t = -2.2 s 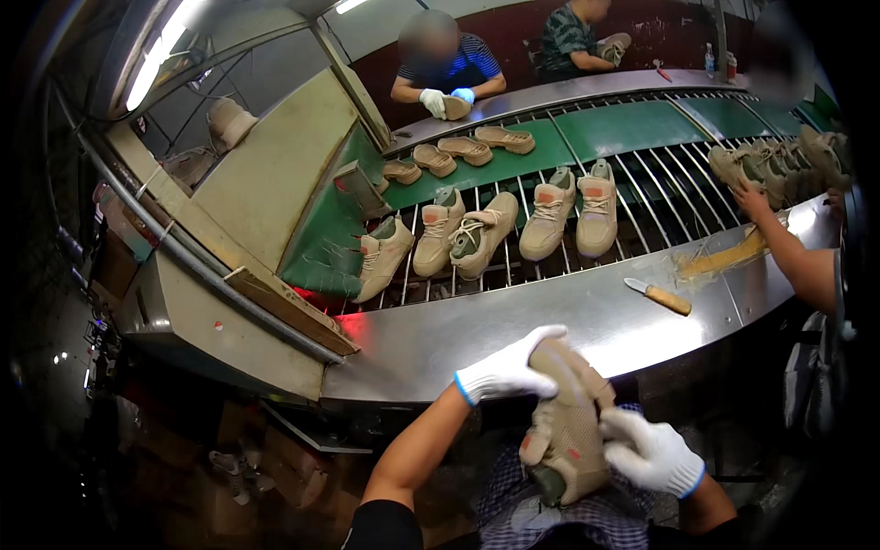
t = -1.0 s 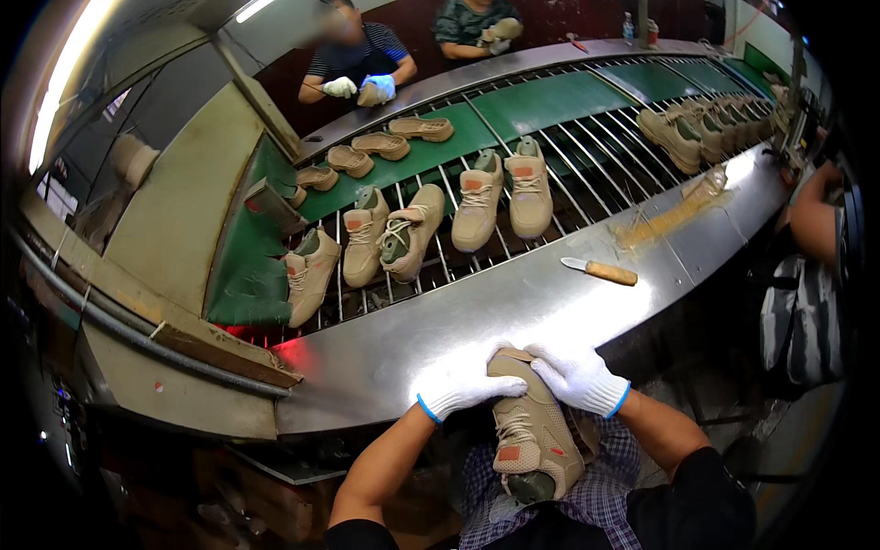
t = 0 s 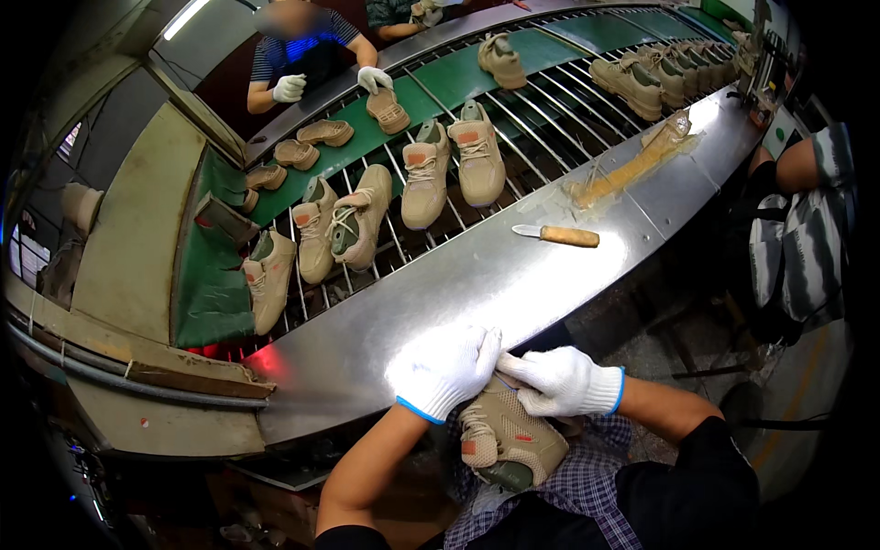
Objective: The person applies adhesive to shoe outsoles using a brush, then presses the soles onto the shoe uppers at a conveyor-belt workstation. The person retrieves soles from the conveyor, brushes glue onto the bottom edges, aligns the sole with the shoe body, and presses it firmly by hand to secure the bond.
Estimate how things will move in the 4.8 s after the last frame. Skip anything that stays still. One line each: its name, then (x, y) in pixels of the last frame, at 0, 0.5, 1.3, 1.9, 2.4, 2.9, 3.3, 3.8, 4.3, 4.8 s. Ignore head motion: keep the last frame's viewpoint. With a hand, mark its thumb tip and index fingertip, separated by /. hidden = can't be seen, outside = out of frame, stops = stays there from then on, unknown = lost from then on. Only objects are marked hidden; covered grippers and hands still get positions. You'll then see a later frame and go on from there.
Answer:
beige sneaker with tan sole: (512, 432) (498, 416) (489, 426) (532, 403) (509, 420) (551, 403) (537, 395) (526, 393) (534, 392) (438, 365)
left hand: (495, 332)/(481, 349) (422, 325)/(449, 330) (433, 376)/(454, 356) (528, 428)/(499, 373) (490, 423)/(473, 384) (530, 321)/(535, 329) (561, 443)/(527, 411) (546, 434)/(509, 411) (541, 442)/(499, 392) (358, 349)/(375, 319)
right hand: (525, 390)/(493, 349) (527, 411)/(509, 362) (497, 461)/(485, 364) (532, 347)/(516, 333) (579, 405)/(566, 406) (583, 458)/(574, 411) (558, 446)/(561, 391) (547, 448)/(539, 383) (553, 432)/(548, 368) (469, 359)/(455, 341)

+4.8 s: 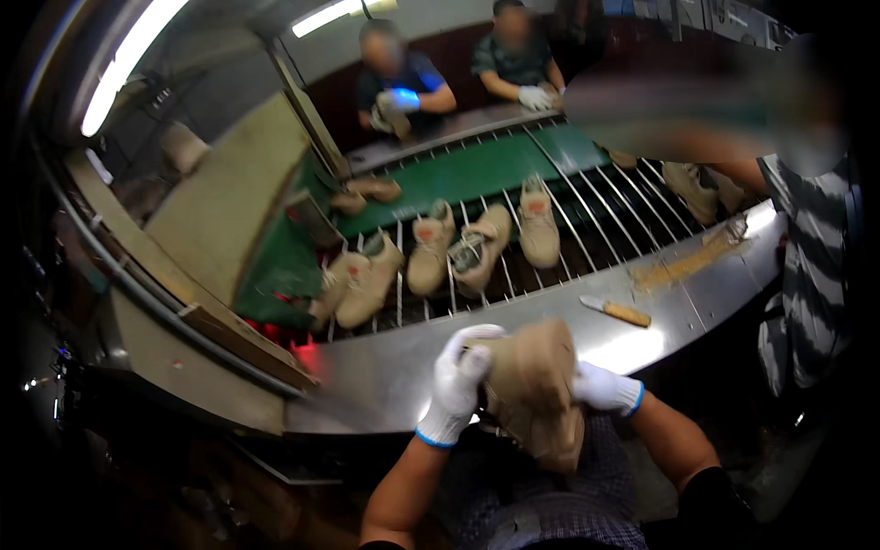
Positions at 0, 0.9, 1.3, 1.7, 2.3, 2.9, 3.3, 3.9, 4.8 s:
beige sneaker with tan sole: (533, 389) (502, 333) (500, 341) (491, 344) (482, 350) (499, 374) (503, 361) (498, 364) (482, 365)
wooden-handled knife: (617, 311) hidden hidden hidden (589, 325) (572, 356) (553, 354) (525, 377) (531, 367)
left hand: (485, 354)/(496, 334) (504, 386)/(462, 336) (492, 392)/(455, 339) (483, 390)/(450, 336) (548, 320)/(526, 293) (463, 399)/(442, 353) (490, 372)/(488, 335) (474, 360)/(473, 336) (512, 381)/(506, 318)
right hand: (555, 392)/(542, 377) (513, 372)/(528, 357) (520, 344)/(533, 331) (528, 302)/(543, 291) (586, 340)/(600, 329) (561, 376)/(569, 358) (544, 370)/(542, 353) (534, 394)/(533, 363) (526, 384)/(534, 382)

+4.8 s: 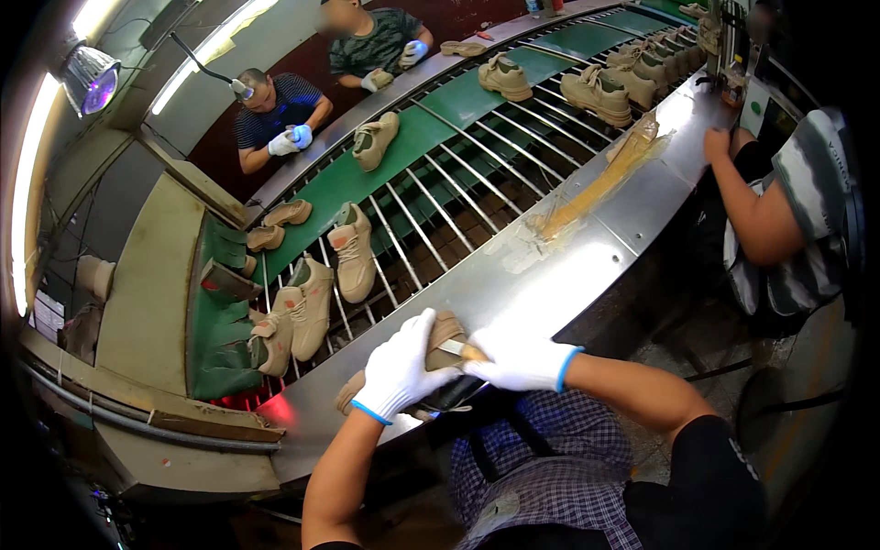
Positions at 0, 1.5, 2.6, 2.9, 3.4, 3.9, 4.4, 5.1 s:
beige sneaker with tan sole: (419, 366) (424, 356) (434, 389) (440, 380) (426, 345) (537, 142) (524, 148) (524, 148)
wooden-handled knife: (467, 352) (547, 301) stops
left hand: (456, 371)/(426, 311) (452, 391)/(414, 355) (460, 433)/(461, 416) (457, 432)/(455, 411) (356, 377)/(328, 358) (344, 465)/(324, 462) (338, 389)/(321, 381) (277, 277)/(263, 270)
right hand: (469, 371)/(481, 363) (445, 330)/(441, 306) (453, 402)/(477, 371) (403, 360)/(439, 353) (439, 328)/(402, 353) (532, 144)/(536, 135) (403, 333)/(404, 328) (365, 360)/(368, 359)

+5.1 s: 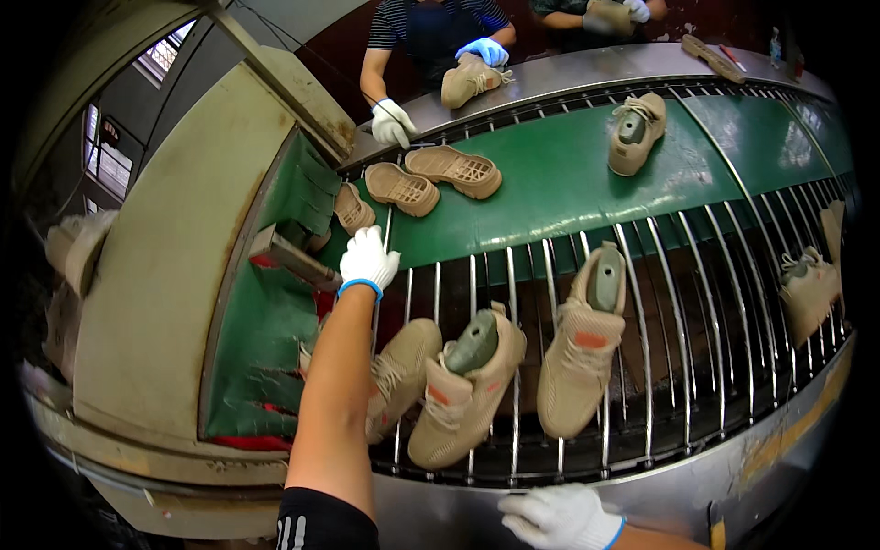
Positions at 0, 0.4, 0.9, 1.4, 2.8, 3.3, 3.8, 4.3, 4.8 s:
beige laced shoe upper: (582, 346) (582, 346) (582, 346) (582, 346) (582, 346) (582, 346) (623, 297) outside hidden
tan rubber outsole: (401, 188) (401, 188) (401, 188) (401, 188) (453, 538) outside stops
tan rubber outsole: (353, 208) (358, 198) (360, 202) (377, 171) (488, 542) (288, 527) (309, 525) stops
left hand: (395, 255)/(376, 233) (389, 230)/(358, 202) (382, 245)/(361, 225) (391, 179)/(389, 172) outside outside unknown
right hand: (514, 524)/(515, 511) (506, 518)/(504, 503) (509, 511)/(505, 490) (488, 508)/(481, 491) (517, 530)/(560, 482) (528, 509)/(550, 472) (618, 314)/(609, 299) outside/(735, 521) outside

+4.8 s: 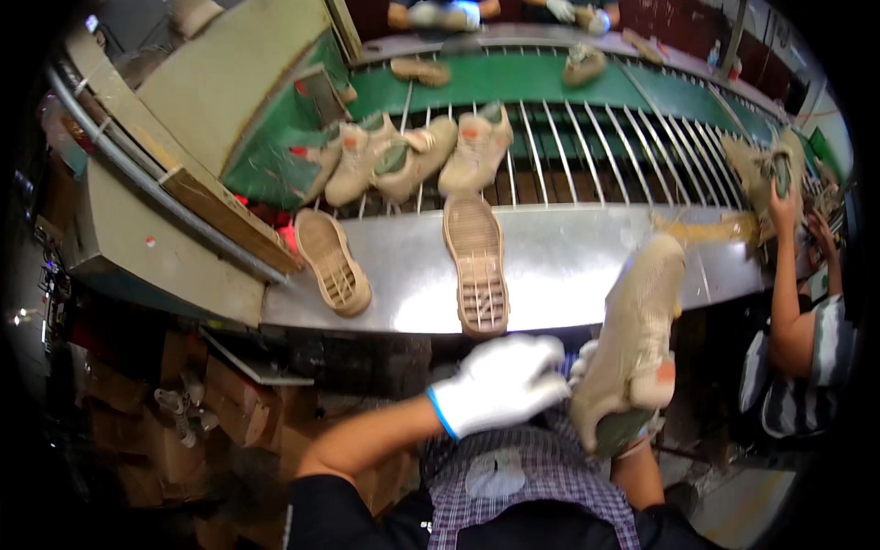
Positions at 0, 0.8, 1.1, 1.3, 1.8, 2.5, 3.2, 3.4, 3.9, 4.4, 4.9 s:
beige laced shoe upper: (633, 351) (595, 383) (576, 410) (565, 411) (563, 408) (586, 404) (601, 413) (600, 415) (596, 420) (484, 396) (472, 389)
tan rubber outsole: (476, 264) (558, 335) (554, 354) (558, 357) (556, 358) (562, 373) (593, 376) (590, 378) (587, 380) (522, 364) (515, 392)
left hand: (560, 384)/(554, 367) (547, 303)/(540, 257) (558, 375)/(565, 326) (558, 404)/(564, 329) (550, 399)/(558, 333) (583, 382)/(599, 336) (573, 399)/(604, 346) (570, 405)/(600, 350) (566, 414)/(586, 355) (475, 354)/(490, 293) (469, 352)/(480, 312)
right hand: (652, 348)/(589, 343) (625, 356)/(580, 359) (601, 387)/(561, 391) (583, 392)/(552, 396) (582, 392)/(550, 393) (606, 387)/(567, 384) (629, 400)/(590, 388) (630, 402)/(593, 386) (620, 405)/(589, 388) (519, 444)/(521, 399) (498, 342)/(499, 313)

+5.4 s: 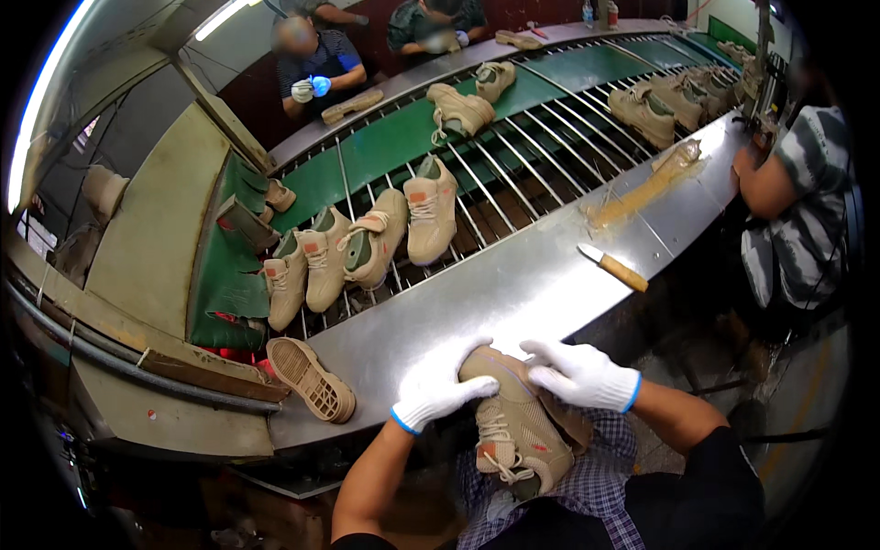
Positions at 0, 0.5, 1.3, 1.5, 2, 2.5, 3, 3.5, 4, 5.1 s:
beige laced shoe upper: (516, 426) (518, 434) (509, 424) (511, 423) (517, 419) (536, 420) (512, 430) (551, 397) (539, 384) (503, 412)
tan rubber outsole: (561, 412) (534, 392) (528, 388) (526, 382) (544, 356) (567, 403) (569, 424) (565, 436) (561, 422) (571, 392)
left hand: (495, 383)/(484, 342) (502, 348)/(500, 352) (453, 330)/(475, 338) (442, 331)/(473, 337) (433, 365)/(450, 346) (550, 440)/(526, 388) (516, 437)/(496, 393) (534, 330)/(538, 334) (564, 445)/(532, 416) (510, 463)/(491, 373)
right hand: (533, 373)/(526, 347) (539, 393)/(522, 363) (537, 442)/(525, 385) (517, 426)/(512, 361) (534, 442)/(541, 319) (568, 367)/(545, 353) (602, 414)/(587, 402) (573, 471)/(567, 417) (561, 451)/(563, 392) (525, 386)/(495, 370)

